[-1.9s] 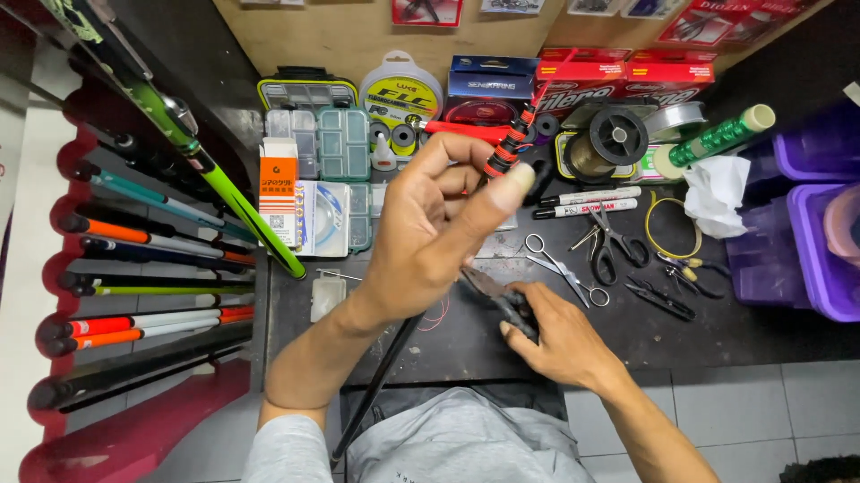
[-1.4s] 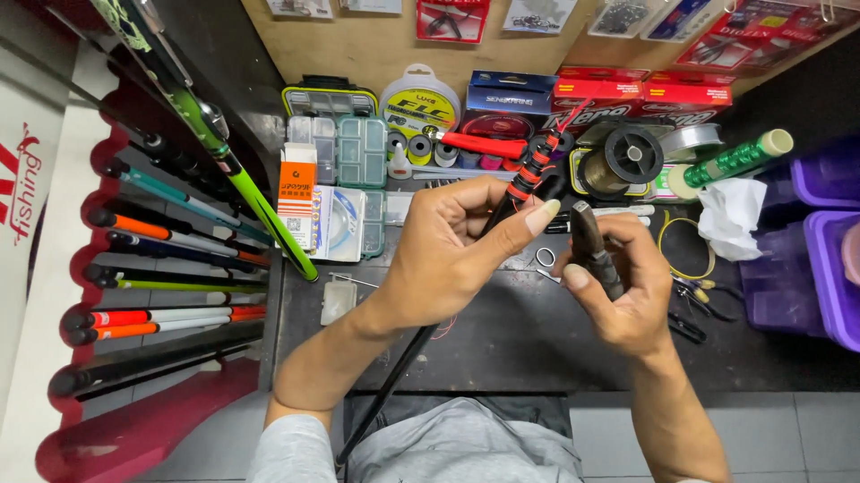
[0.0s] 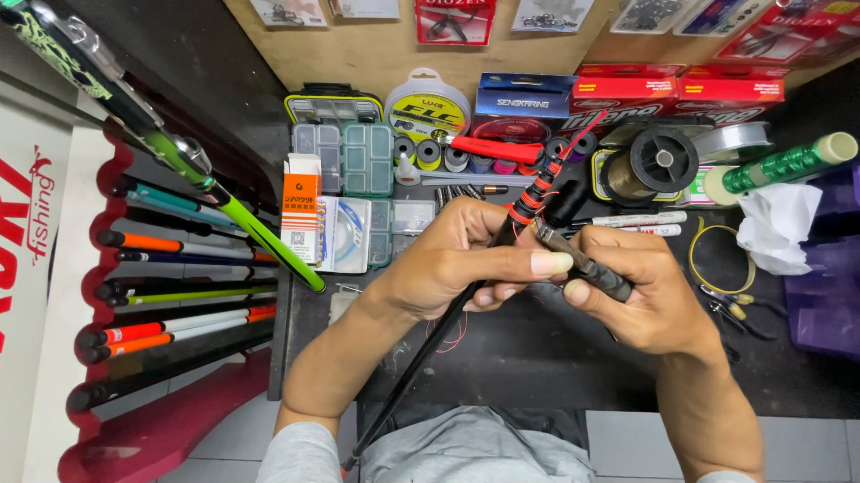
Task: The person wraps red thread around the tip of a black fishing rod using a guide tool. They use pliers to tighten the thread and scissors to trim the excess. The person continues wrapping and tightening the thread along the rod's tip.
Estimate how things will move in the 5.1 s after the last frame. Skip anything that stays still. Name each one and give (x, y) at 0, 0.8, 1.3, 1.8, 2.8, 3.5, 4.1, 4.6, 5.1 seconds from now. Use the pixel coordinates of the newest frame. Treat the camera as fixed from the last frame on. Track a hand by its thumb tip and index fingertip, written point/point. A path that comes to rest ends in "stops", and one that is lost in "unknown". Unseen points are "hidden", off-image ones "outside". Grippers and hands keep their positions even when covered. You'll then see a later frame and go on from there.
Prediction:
black telescopic fishing rod with red bands: (473, 284) (474, 285) (478, 282) (486, 277) (488, 300) (498, 380) (489, 363) (478, 339) (484, 325)
black-handled pliers: (583, 263) (587, 264) (585, 268) (581, 281) (512, 329) (538, 349) stops
small silver scissors: (585, 350) (585, 350) (585, 350) (585, 350) (585, 350) (602, 318) (785, 388) (656, 406) (663, 376)
left hand: (555, 265)/(532, 281) (558, 263)/(528, 277) (525, 205)/(545, 262) (531, 200)/(541, 266) (552, 249)/(563, 245) (575, 350)/(528, 356) (564, 340)/(565, 331) (550, 312)/(544, 306) (551, 299)/(571, 276)
right hand: (568, 287)/(602, 291) (566, 285)/(604, 293) (557, 280)/(600, 308) (545, 287)/(565, 314) (517, 348)/(523, 333) (577, 308)/(590, 307) (705, 314)/(696, 292) (597, 273)/(606, 264) (595, 262)/(602, 259)

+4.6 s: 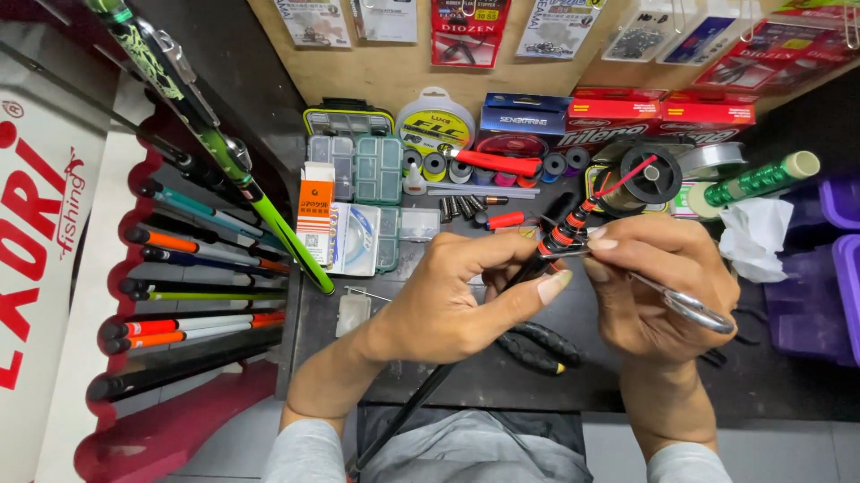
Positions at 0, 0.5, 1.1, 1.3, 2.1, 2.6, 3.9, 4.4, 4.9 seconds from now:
black telescopic fishing rod with red bands: (494, 311) (498, 301) (513, 294) (520, 289) (516, 279) (515, 280) (511, 274) (496, 282) (491, 300)
small silver scissors: (652, 286) (654, 272) (651, 261) (643, 253) (675, 251) (662, 264) (705, 248) (583, 296) (575, 323)
left hand: (558, 284)/(552, 282) (558, 276)/(574, 258) (565, 255)/(553, 234) (564, 248)/(554, 225) (560, 253)/(563, 239) (560, 244)/(560, 228) (564, 238)/(556, 216) (557, 241)/(526, 208) (525, 235)/(533, 224)
right hand: (596, 255)/(604, 247) (594, 246)/(600, 243) (597, 249)/(590, 246) (594, 238)/(583, 238) (597, 230)/(615, 230) (596, 231)/(596, 237) (639, 244)/(666, 222) (577, 287)/(586, 284) (598, 276)/(620, 274)

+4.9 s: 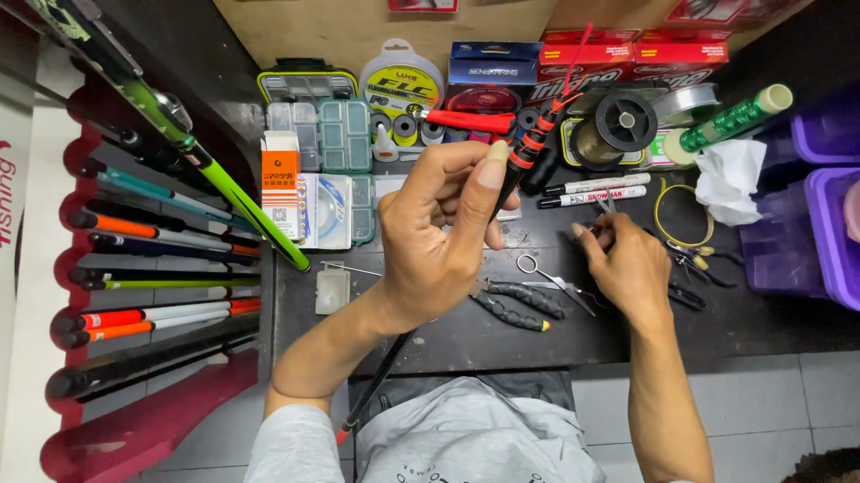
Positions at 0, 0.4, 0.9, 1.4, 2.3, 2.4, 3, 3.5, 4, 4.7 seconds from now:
black telescopic fishing rod with red bands: (464, 248) (455, 244) (464, 241) (463, 233) (469, 226) (472, 223) (479, 207) (486, 208) stops
metal nail clipper: (591, 229) (590, 228) (578, 237) (567, 246) (638, 131) (653, 131) (625, 184) (602, 191) (585, 193) (583, 192)
left hand: (494, 173)/(502, 163) (493, 175)/(487, 169) (496, 175)/(495, 168) (499, 173)/(493, 166) (500, 170)/(493, 169) (501, 172)/(494, 167) (496, 176)/(496, 172) (514, 182)/(523, 173) (520, 184)/(530, 175) (519, 186)/(533, 180)
right hand: (578, 230)/(600, 227) (576, 229)/(599, 217) (570, 227)/(587, 226) (544, 254)/(568, 239) (636, 157)/(625, 156) (659, 158)/(638, 160) (626, 228)/(706, 168) (572, 245)/(669, 189) (571, 237)/(655, 187) (576, 223)/(649, 195)

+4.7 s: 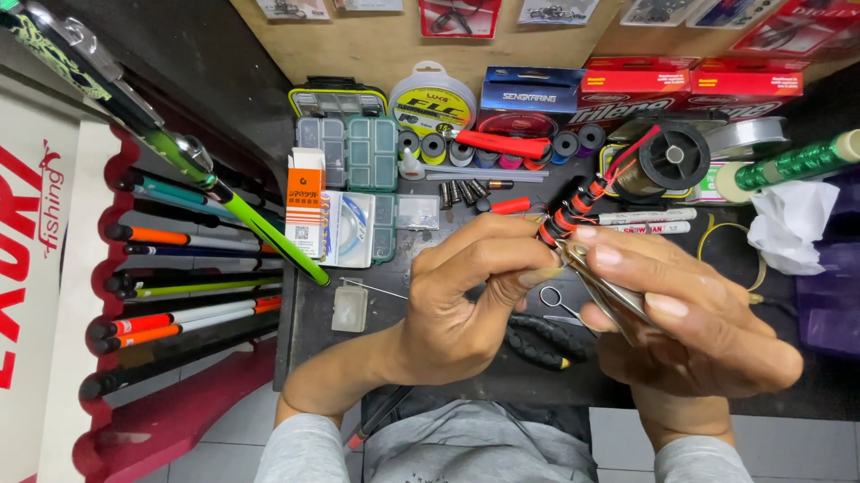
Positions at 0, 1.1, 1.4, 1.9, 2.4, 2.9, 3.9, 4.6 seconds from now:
black telescopic fishing rod with red bands: (497, 293) (497, 287) (500, 281) (506, 275) (511, 273) (513, 272) (509, 273) (493, 278)
metal nail clipper: (607, 287) (642, 301) (643, 301) (636, 292) (615, 288) (614, 295) (598, 303) (677, 311)
left hand: (537, 266)/(553, 262) (565, 263)/(508, 282) (566, 262)/(534, 214) (562, 257)/(550, 216) (553, 262)/(560, 215) (552, 264)/(567, 214) (545, 261)/(561, 214) (539, 265)/(541, 217)
right hand: (597, 316)/(682, 310) (607, 336)/(714, 292) (613, 329)/(725, 291) (608, 336)/(724, 299) (591, 322)/(696, 305) (586, 320)/(690, 313) (594, 305)/(658, 301) (673, 315)/(748, 306)

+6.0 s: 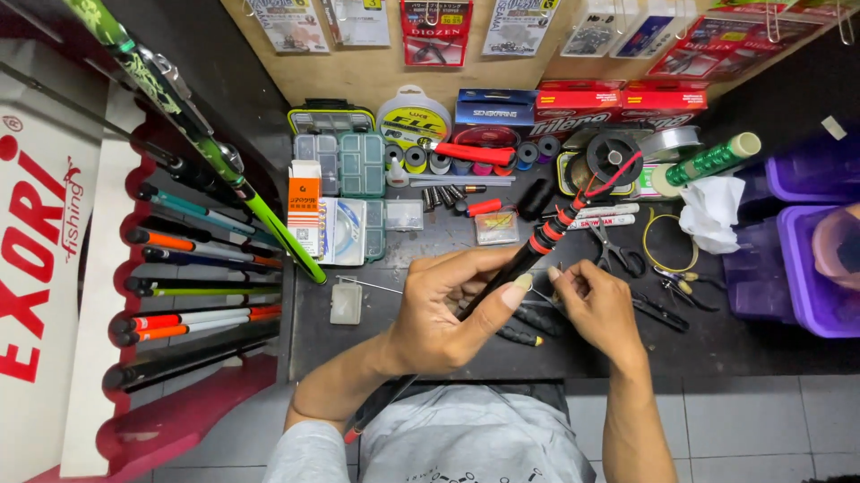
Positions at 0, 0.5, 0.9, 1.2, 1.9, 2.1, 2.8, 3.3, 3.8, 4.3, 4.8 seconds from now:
black telescopic fishing rod with red bands: (494, 288) (482, 358) (502, 351) (524, 358) (550, 370) (553, 366) (515, 388) (496, 389) (479, 387) (481, 334) (499, 313)
metal nail clipper: (562, 279) (560, 273) (574, 299) stops
left hand: (520, 287)/(531, 256) (504, 359)/(518, 332) (512, 363)/(534, 348) (528, 359)/(549, 364) (536, 366)/(562, 391) (550, 369)/(574, 385) (534, 367)/(527, 347) (511, 388)/(492, 353) (409, 469)/(392, 405) (381, 439)/(379, 426) (380, 432)/(383, 429)
right hand: (555, 277)/(568, 287) (557, 275)/(565, 282) (549, 324)/(542, 307) (563, 355)/(525, 312) (591, 358)/(545, 326) (592, 353)/(547, 318) (571, 357)/(531, 315) (554, 349)/(523, 331) (536, 342)/(516, 325) (534, 303)/(529, 296) (554, 280)/(545, 270)

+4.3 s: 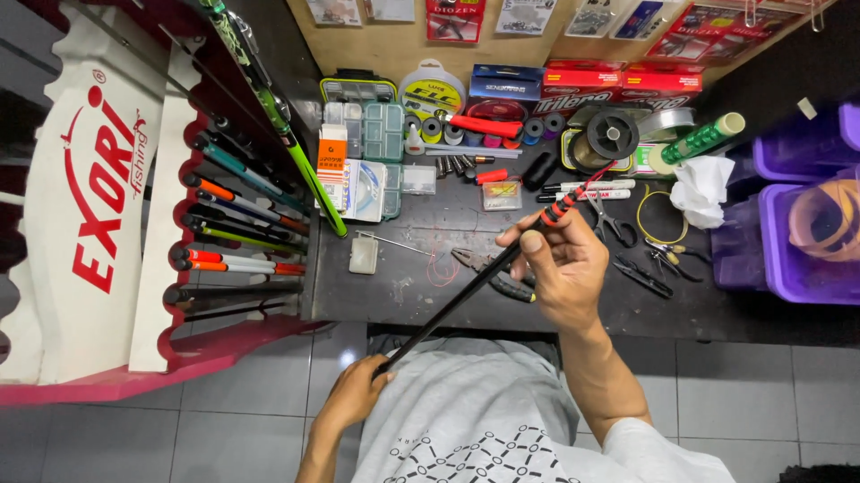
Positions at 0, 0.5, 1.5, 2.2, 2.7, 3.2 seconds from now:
black telescopic fishing rod with red bands: (484, 276) (501, 257) (515, 252) (543, 238) (484, 281) (487, 279)
left hand: (392, 373)/(390, 363) (391, 366)/(393, 365) (383, 373)/(382, 375) (399, 367)/(398, 359) (440, 336)/(445, 328) (487, 280)/(500, 278)
right hand: (527, 230)/(524, 229) (544, 209)/(539, 207) (570, 199)/(560, 194) (616, 171)/(599, 163) (540, 225)/(537, 202) (512, 260)/(510, 236)

